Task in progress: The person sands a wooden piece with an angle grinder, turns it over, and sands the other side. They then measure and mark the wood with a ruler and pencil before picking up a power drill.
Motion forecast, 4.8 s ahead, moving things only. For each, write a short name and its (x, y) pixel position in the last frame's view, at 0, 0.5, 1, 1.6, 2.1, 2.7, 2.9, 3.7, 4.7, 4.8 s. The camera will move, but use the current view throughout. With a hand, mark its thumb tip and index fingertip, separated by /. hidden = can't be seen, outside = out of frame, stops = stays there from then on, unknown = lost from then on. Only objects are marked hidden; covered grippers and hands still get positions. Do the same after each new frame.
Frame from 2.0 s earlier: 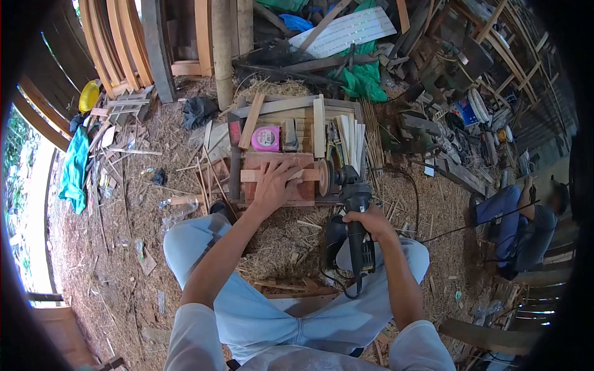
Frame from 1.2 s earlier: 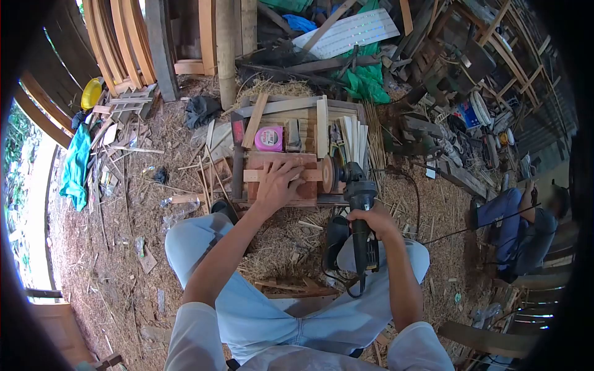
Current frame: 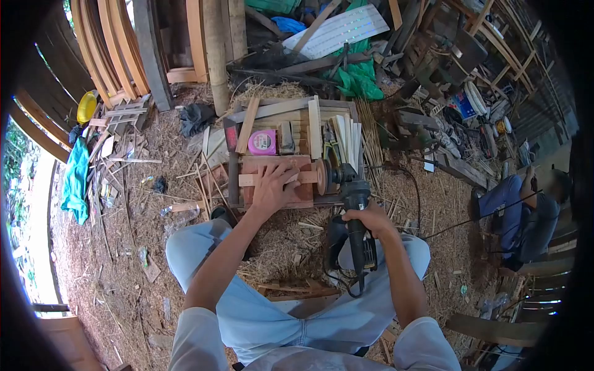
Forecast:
black angle grinder: (355, 204) (369, 177) (368, 181) (358, 196) (359, 199) (357, 202) (357, 196) (361, 186) stops
flat light wooden strip: (278, 178) (281, 178) (281, 178) (277, 181) (278, 177) (276, 185) (275, 181) (278, 172) (282, 165) (280, 165)
left hand: (295, 182)/(295, 169) (335, 206)/(324, 184) (364, 231)/(352, 205) (274, 184)/(278, 167) (282, 182)/(282, 157) (279, 188)/(282, 170) (269, 185)/(271, 174) (270, 179)/(277, 158) (276, 171)/(284, 153) (274, 173)/(283, 155)
right hand: (347, 215)/(354, 210) (353, 184)/(357, 180) (355, 175)/(361, 173) (346, 203)/(352, 197) (349, 206)/(350, 205) (346, 209)/(348, 207) (346, 204)/(350, 200) (350, 195)/(352, 188) (349, 200)/(353, 194) (349, 199)/(353, 194)

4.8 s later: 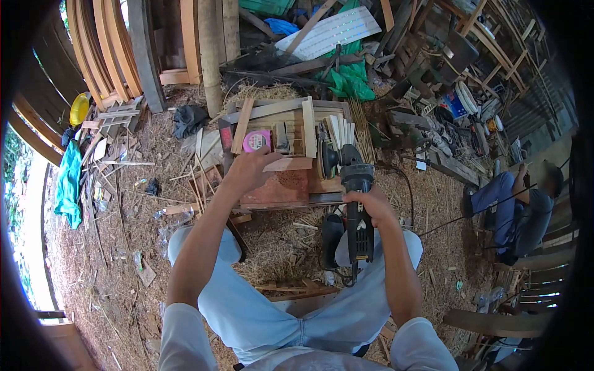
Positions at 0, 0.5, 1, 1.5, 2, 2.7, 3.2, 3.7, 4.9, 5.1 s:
flat light wooden strip: (277, 164) (275, 167) (272, 156) (278, 141) (278, 141) (274, 142) (276, 145) (275, 149) stops
left hand: (270, 173)/(279, 154) (252, 159)/(240, 148) (242, 134)/(238, 136) (262, 123)/(259, 117) (263, 127)/(259, 117) (265, 128)/(261, 120) (261, 132)/(257, 123) (259, 133)/(256, 125) unknown
right hand: (345, 196)/(349, 191) (344, 200)/(349, 194) (346, 202)/(350, 197) (346, 203)/(344, 205) stops

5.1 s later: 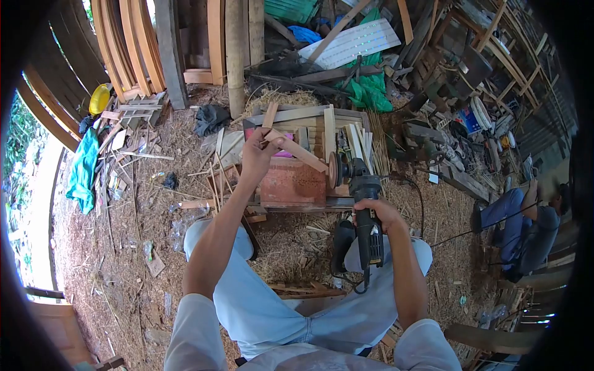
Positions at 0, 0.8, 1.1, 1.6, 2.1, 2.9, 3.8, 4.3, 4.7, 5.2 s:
black angle grinder: (365, 197) (378, 192) (379, 190) (381, 187) (375, 189) (367, 204) (366, 207) (365, 209) (367, 212) (365, 206)
flat light wooden strip: (297, 151) (288, 166) (294, 169) (305, 162) (304, 165) (295, 174) (294, 174) (295, 173) (293, 176) (293, 180)
left hand: (281, 137)/(277, 132) (266, 165)/(261, 157) (296, 172)/(305, 159) (303, 165)/(315, 155) (308, 171)/(311, 153) (308, 182)/(312, 168) (300, 181)/(312, 172) (303, 183)/(313, 173) (306, 186)/(312, 172) (308, 186)/(312, 174)
right hand: (357, 203)/(356, 206) (368, 197)/(369, 195) (369, 195)/(369, 192) (371, 193)/(373, 189) (365, 196)/(366, 191) (360, 212)/(360, 212) (358, 215)/(358, 214) (358, 217)/(358, 215) (359, 221)/(360, 216) (358, 214)/(358, 214)

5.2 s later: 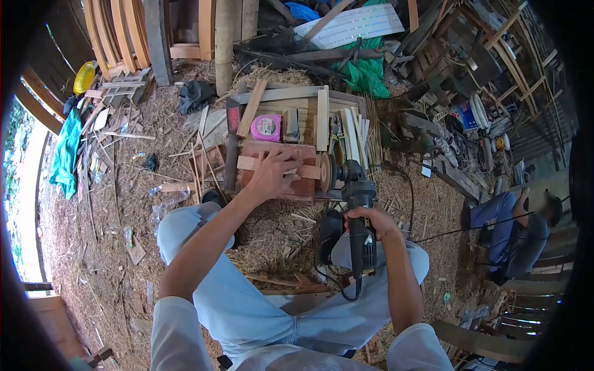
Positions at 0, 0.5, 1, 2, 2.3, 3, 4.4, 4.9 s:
black angle grinder: (358, 202) (358, 203) (360, 206) (358, 205) (361, 210) (386, 192) (364, 205) (358, 202)
flat light wooden strip: (279, 168) (280, 162) (280, 164) (278, 163) (280, 171) (292, 159) (296, 177) (291, 177)
left hand: (295, 176)/(301, 162) (290, 174)/(300, 165) (290, 176)/(301, 164) (287, 174)/(298, 166) (295, 177)/(300, 165) (303, 171)/(314, 153) (304, 179)/(306, 164) (301, 179)/(299, 166)
right hand: (350, 211)/(350, 210) (349, 214)/(350, 210) (351, 216)/(351, 212) (349, 215)/(349, 211) (353, 219)/(353, 216) (376, 198)/(375, 196) (357, 213)/(355, 212) (349, 209)/(348, 209)

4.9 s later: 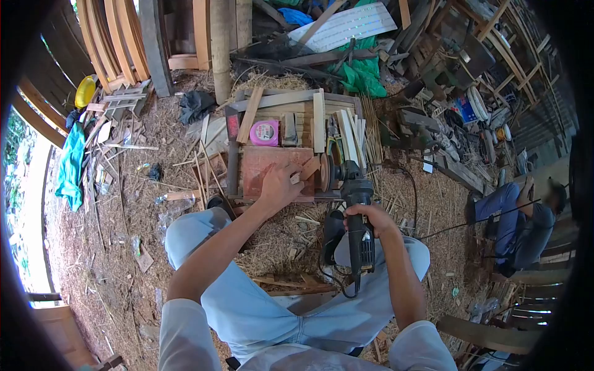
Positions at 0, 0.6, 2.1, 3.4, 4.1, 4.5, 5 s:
flat light wooden strip: (291, 180) (291, 184) (291, 185) (280, 184) (288, 187) (290, 193) (290, 188)

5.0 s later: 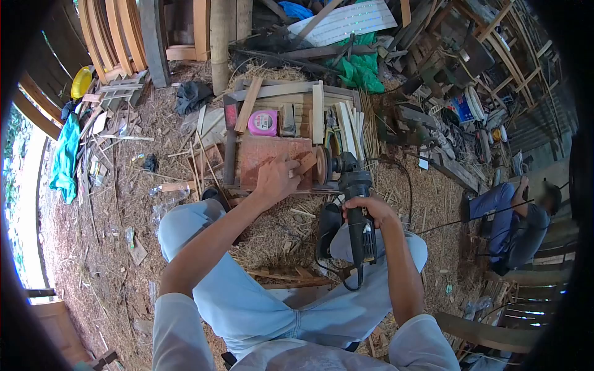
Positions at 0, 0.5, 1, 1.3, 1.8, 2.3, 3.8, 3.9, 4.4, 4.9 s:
black angle grinder: (355, 192) (356, 192) (355, 193) (355, 194) (356, 195) (355, 195) (367, 162) (368, 162) (361, 190) (356, 197)
flat light wooden strip: (288, 178) (280, 177) (275, 172) (275, 169) (277, 174) (283, 179) (288, 138) (287, 140) (282, 178) (296, 185)
left hand: (297, 176)/(295, 164) (295, 176)/(297, 164) (290, 173)/(296, 162) (290, 173)/(296, 162) (293, 175)/(297, 163) (297, 176)/(297, 163) (271, 122)/(274, 120) (272, 122)/(272, 120) (290, 159)/(291, 142) (300, 177)/(302, 156)
right hand: (347, 202)/(347, 202) (348, 203)/(348, 200) (347, 205)/(348, 203) (348, 204)/(347, 204) (348, 206)/(348, 204) (349, 205)/(346, 207) (355, 160)/(361, 155) (353, 162)/(361, 156) (351, 196)/(351, 195) (347, 203)/(347, 202)

